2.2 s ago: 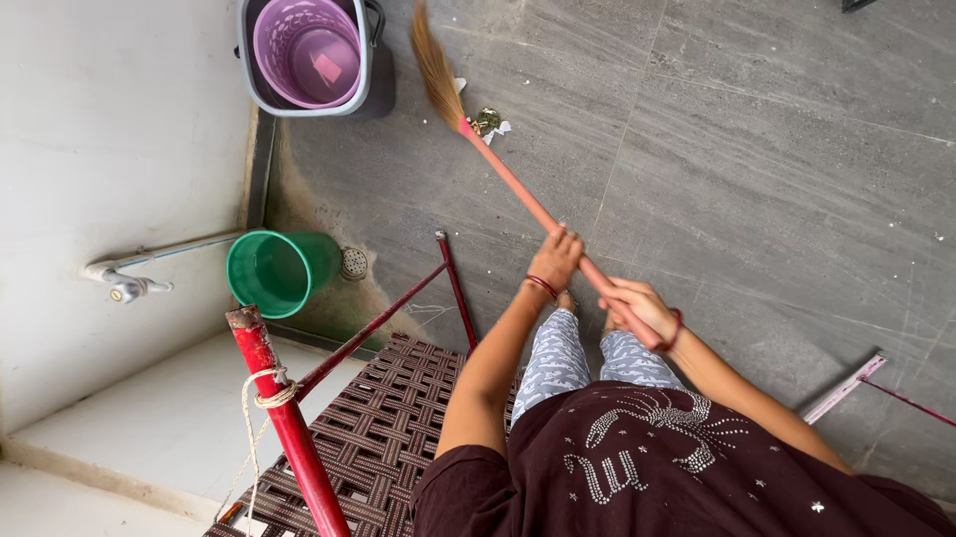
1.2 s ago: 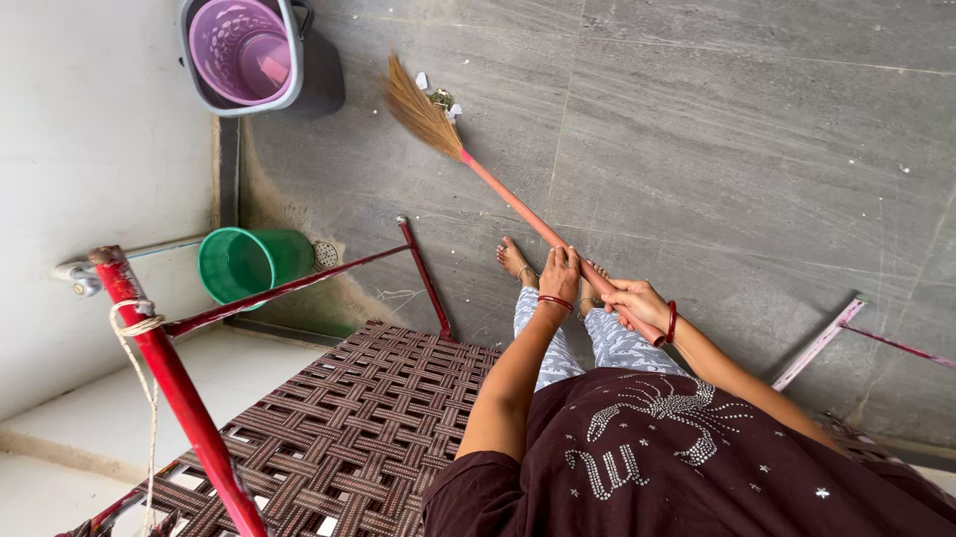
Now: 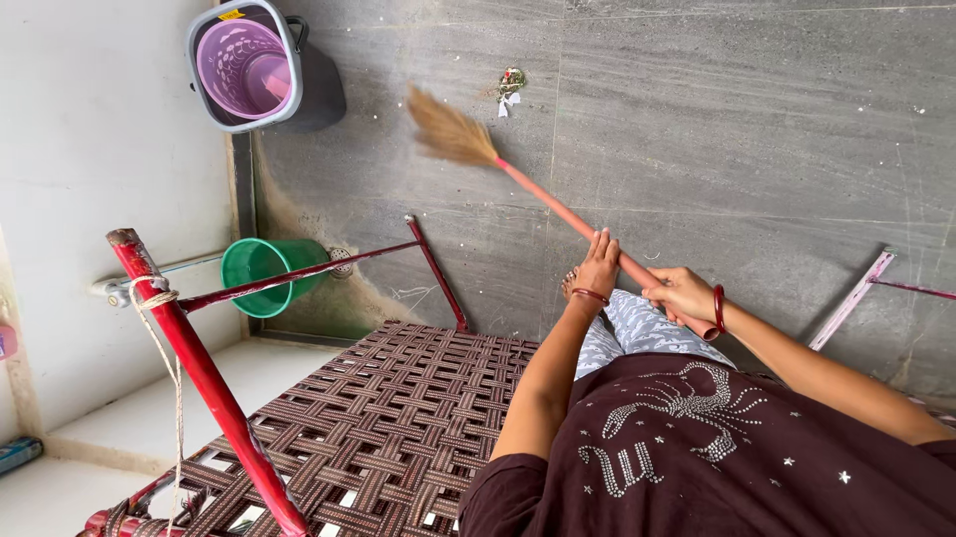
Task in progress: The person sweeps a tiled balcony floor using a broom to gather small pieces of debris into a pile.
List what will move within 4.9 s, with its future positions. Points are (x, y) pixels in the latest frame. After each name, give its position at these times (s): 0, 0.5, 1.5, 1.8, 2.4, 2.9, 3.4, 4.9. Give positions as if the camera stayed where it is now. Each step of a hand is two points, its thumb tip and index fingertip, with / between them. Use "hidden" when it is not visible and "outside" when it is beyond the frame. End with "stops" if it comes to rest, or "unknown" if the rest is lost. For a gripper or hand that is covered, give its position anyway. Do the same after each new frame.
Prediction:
grass broom with pink handle: (553, 204) (511, 207) outside (661, 14) outside outside outside outside
left hand: (615, 257)/(616, 237) (582, 262)/(574, 242) (706, 81)/(706, 48) (765, 108)/(762, 75) (860, 18)/outside outside outside outside
right hand: (645, 296)/(636, 283) (621, 308)/(607, 277) (728, 100)/(719, 78) (810, 117)/(780, 82) outside outside outside outside

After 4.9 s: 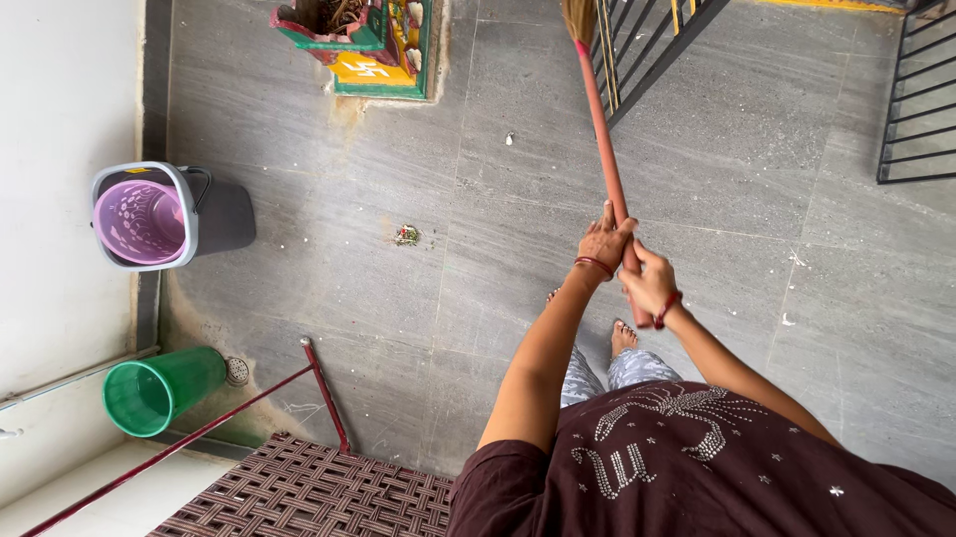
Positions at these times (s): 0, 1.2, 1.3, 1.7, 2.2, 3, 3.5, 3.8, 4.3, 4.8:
grass broom with pink handle: (603, 142) (505, 327) (500, 333) (495, 353) (516, 354) (511, 399) (617, 478) (575, 466) (636, 446) (855, 326)
small pile of debris: (406, 236) (406, 236) (406, 236) (404, 353) (408, 254) stops
left hand: (626, 238)/(633, 221) (596, 366)/(590, 346) (593, 372)/(585, 353) (597, 391)/(583, 365) (619, 408)/(616, 386) (584, 426)/(588, 408) (678, 510)/(679, 488) (628, 482)/(629, 467) (698, 504)/(706, 485) (740, 459)/(744, 435)
right hand: (622, 272)/(629, 241) (617, 393)/(610, 382) (612, 396)/(608, 383) (618, 414)/(596, 386) (656, 469)/(644, 426) (604, 474)/(601, 466) outside (654, 523)/(649, 524) outside (817, 426)/(822, 414)

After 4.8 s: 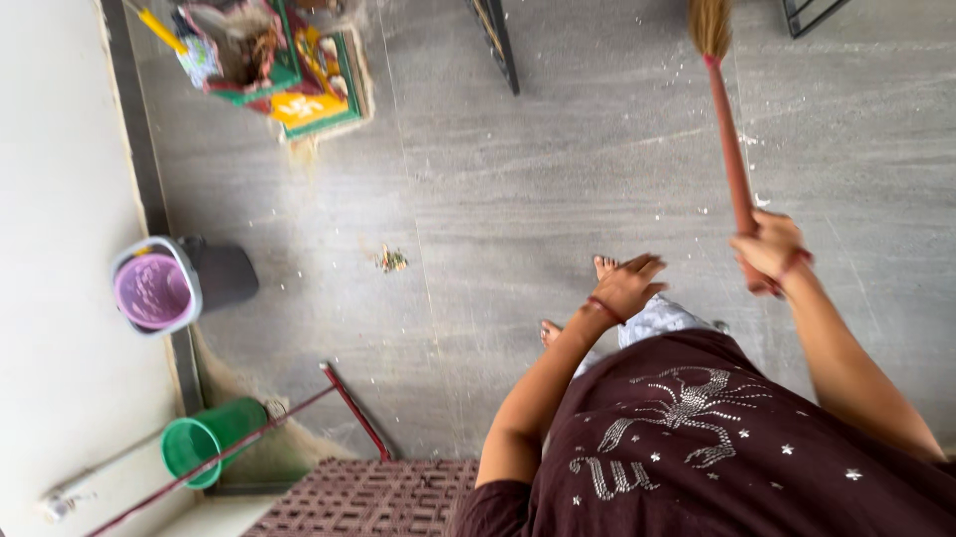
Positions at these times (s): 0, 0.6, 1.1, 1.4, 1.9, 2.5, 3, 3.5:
grass broom with pink handle: (727, 134) (635, 69) (810, 16) (942, 40) outside outside outside outside
left hand: (661, 289)/(659, 267) (619, 217)/(611, 204) (702, 128)/(701, 112) (817, 42)/(820, 26) outside outside outside outside
right hand: (734, 241)/(739, 230) (745, 145)/(723, 116) (887, 159)/(876, 127) outside outside outside outside outside

